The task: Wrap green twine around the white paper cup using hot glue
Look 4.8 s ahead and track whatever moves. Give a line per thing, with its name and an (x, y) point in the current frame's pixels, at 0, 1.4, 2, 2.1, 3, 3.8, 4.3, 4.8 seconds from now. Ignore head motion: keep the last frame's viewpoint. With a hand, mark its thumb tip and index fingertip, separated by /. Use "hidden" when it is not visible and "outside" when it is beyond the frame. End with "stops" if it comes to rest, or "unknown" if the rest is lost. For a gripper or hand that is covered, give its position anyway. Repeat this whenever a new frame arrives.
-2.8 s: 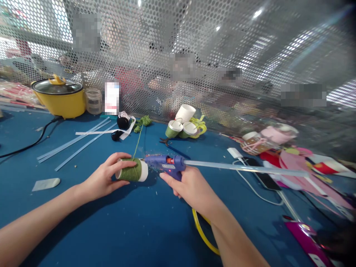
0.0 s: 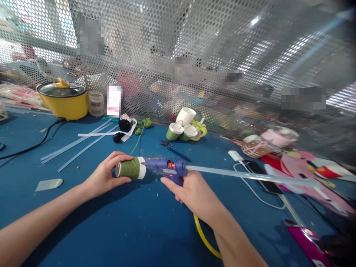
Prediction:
white paper cup wrapped in green twine: (131, 168) (131, 168) (135, 178) (135, 178) (136, 182) (137, 187) (137, 182) (138, 181)
blue hot glue gun: (169, 168) (181, 160) (183, 164) stops
left hand: (130, 176)/(134, 158) (130, 175)/(133, 158) (131, 185)/(139, 169) (132, 186)/(139, 169) (133, 191)/(138, 170) (135, 196)/(137, 176) (133, 195)/(138, 171) (133, 192)/(138, 171)
right hand: (164, 177)/(165, 182) (181, 161)/(186, 172) (132, 157)/(132, 161) (133, 156)/(134, 160) (145, 147)/(148, 154) (145, 147)/(147, 155) (141, 152)/(144, 159) (139, 156)/(143, 163)

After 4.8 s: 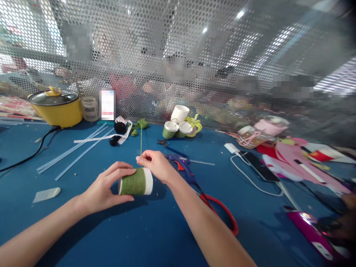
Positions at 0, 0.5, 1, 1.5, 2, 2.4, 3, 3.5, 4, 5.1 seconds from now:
white paper cup wrapped in green twine: (136, 182) (136, 181) (135, 181) (137, 182) (135, 178) (133, 180) (136, 196) (137, 214) (136, 193) (127, 183)
blue hot glue gun: (180, 161) (180, 161) (180, 161) (180, 161) (180, 161) (180, 161) (180, 161) (180, 161) (181, 159) (168, 188)
green twine: (141, 126) (142, 126) (140, 127) (140, 131) (140, 135) (140, 135) (139, 137) (133, 137) stops
left hand: (132, 195)/(136, 173) (131, 193)/(136, 174) (132, 192)/(136, 171) (133, 195)/(138, 172) (134, 190)/(136, 167) (136, 183)/(136, 167) (136, 207)/(137, 184) (137, 226)/(148, 188) (136, 206)/(140, 179) (126, 196)/(129, 172)
right hand: (136, 157)/(141, 164) (136, 159)/(141, 165) (134, 160)/(140, 165) (133, 163)/(142, 166) (145, 176)/(143, 163) (141, 183)/(141, 167) (152, 164)/(139, 162) (149, 161)/(144, 162) (180, 164)/(182, 160) (160, 199)/(166, 209)

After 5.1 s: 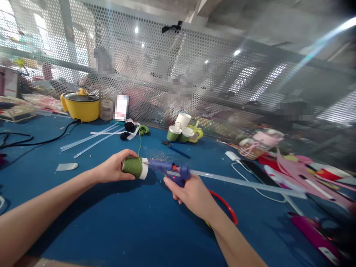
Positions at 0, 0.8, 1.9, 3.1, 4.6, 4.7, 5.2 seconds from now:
left hand: (134, 178)/(138, 159) (134, 177)/(137, 159) (133, 178)/(142, 165) (133, 177)/(139, 161) (133, 179)/(142, 165) (132, 179)/(141, 165) (132, 178)/(138, 160)

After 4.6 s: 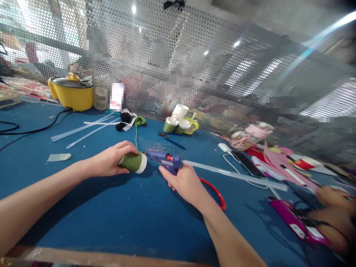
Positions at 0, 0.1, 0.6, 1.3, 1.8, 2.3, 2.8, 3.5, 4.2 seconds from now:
white paper cup wrapped in green twine: (133, 162) (133, 162) (131, 158) (131, 157) (132, 160) (133, 161) (134, 156) (133, 169) (135, 179)
blue hot glue gun: (167, 159) (167, 159) (168, 163) (167, 164) (168, 162) (166, 157) (179, 141) (179, 152) (179, 152)
left hand: (129, 169)/(139, 155) (129, 169)/(138, 155) (129, 167)/(134, 151) (130, 166)/(134, 149) (129, 168)/(136, 152) (129, 169)/(137, 154) (134, 165)/(137, 148) (132, 178)/(136, 160) (133, 188)/(140, 167)
right hand: (161, 167)/(164, 177) (162, 166)/(164, 178) (162, 170)/(164, 181) (162, 172)/(164, 183) (163, 169)/(166, 182) (160, 165)/(163, 174) (173, 143)/(170, 148) (153, 142)/(150, 154) (141, 156)/(142, 157)

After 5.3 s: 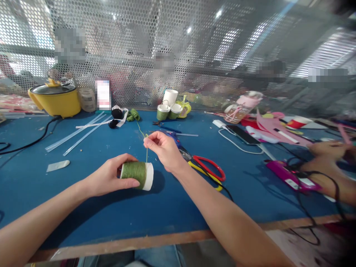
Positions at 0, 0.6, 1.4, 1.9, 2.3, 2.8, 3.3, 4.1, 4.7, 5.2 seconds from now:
white paper cup wrapped in green twine: (137, 174) (138, 175) (138, 170) (139, 170) (139, 170) (140, 171) (138, 167) (132, 159) (138, 173) (140, 173)
left hand: (139, 182)/(138, 166) (139, 184)/(139, 166) (139, 183)/(140, 159) (138, 182)/(141, 159) (138, 183)/(140, 159) (138, 184)/(141, 160) (137, 179)/(139, 157) (134, 167)/(133, 149) (138, 178)/(140, 162) (140, 182)/(141, 159)
right hand: (143, 139)/(147, 142) (141, 140)/(146, 144) (139, 146)/(143, 148) (138, 147)/(143, 150) (138, 149)/(143, 151) (137, 150)/(144, 152) (143, 140)/(145, 149) (145, 137)/(144, 141) (138, 120)/(130, 138) (126, 129)/(129, 137)

